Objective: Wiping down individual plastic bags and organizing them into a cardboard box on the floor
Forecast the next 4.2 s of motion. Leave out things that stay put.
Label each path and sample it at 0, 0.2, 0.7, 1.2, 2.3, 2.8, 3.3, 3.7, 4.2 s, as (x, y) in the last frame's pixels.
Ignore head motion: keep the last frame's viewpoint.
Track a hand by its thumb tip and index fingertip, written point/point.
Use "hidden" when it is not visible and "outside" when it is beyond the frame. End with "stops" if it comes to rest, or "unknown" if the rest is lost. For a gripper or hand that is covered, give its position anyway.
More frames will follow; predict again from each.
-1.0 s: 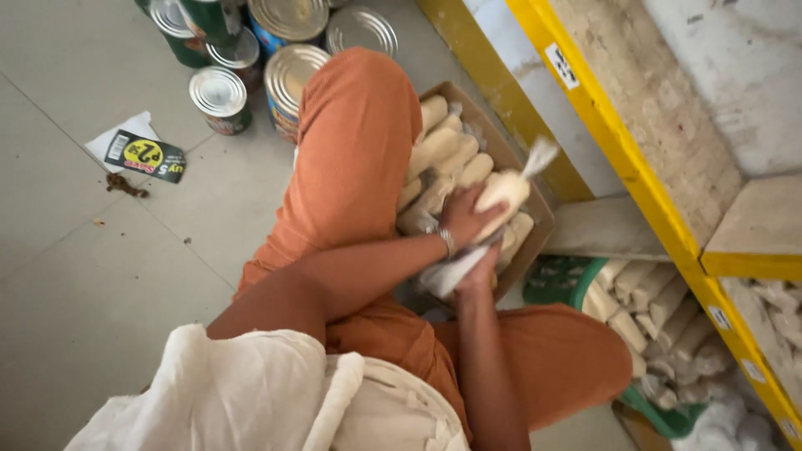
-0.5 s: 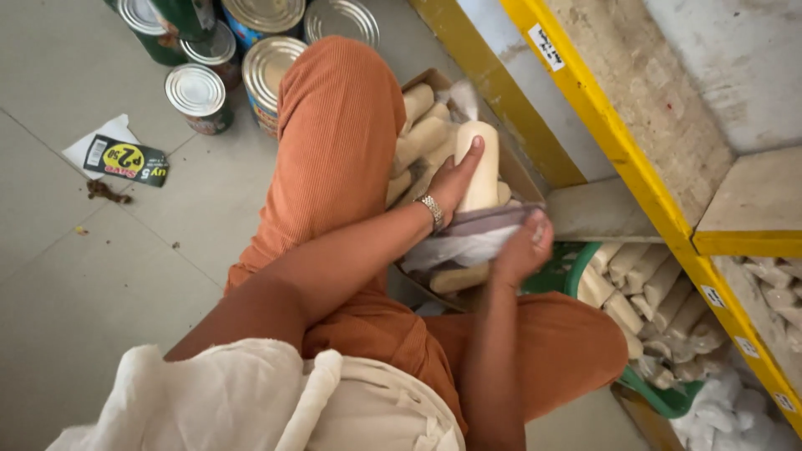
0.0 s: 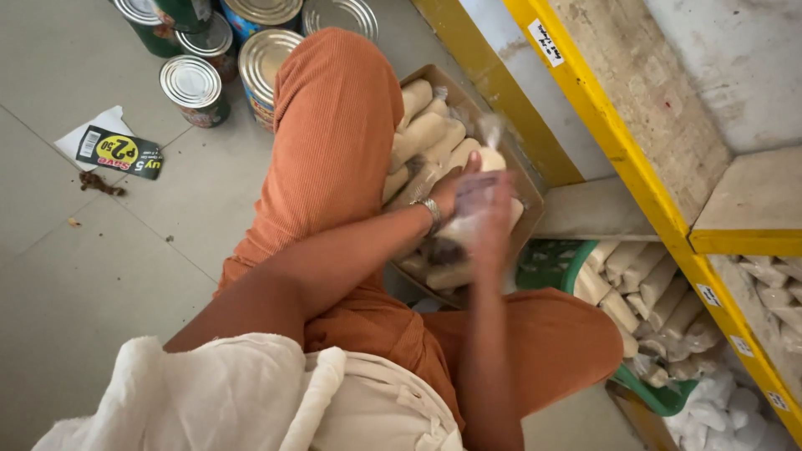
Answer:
plastic bag of light brown sugar: (486, 173) (468, 239) (485, 239) (456, 174) (574, 258) outside (644, 372) hidden hidden
purple and white wiping cloth: (469, 210) (499, 201) (518, 246) (433, 248) (443, 253) stops
left hand: (476, 155)/(464, 169) (497, 207)/(481, 203) (508, 204)/(503, 226) (445, 144)/(450, 174) (487, 183)/(486, 189) (641, 243)/(632, 216) (682, 245)/(715, 215) (684, 246)/(716, 215) (647, 249)/(673, 227)
right hand: (489, 225)/(504, 212) (505, 202)/(525, 178) (540, 207)/(521, 196) (469, 204)/(465, 201) (590, 272)/(568, 258) outside (625, 379)/(643, 388) (604, 319)/(628, 316) (591, 299)/(586, 293)

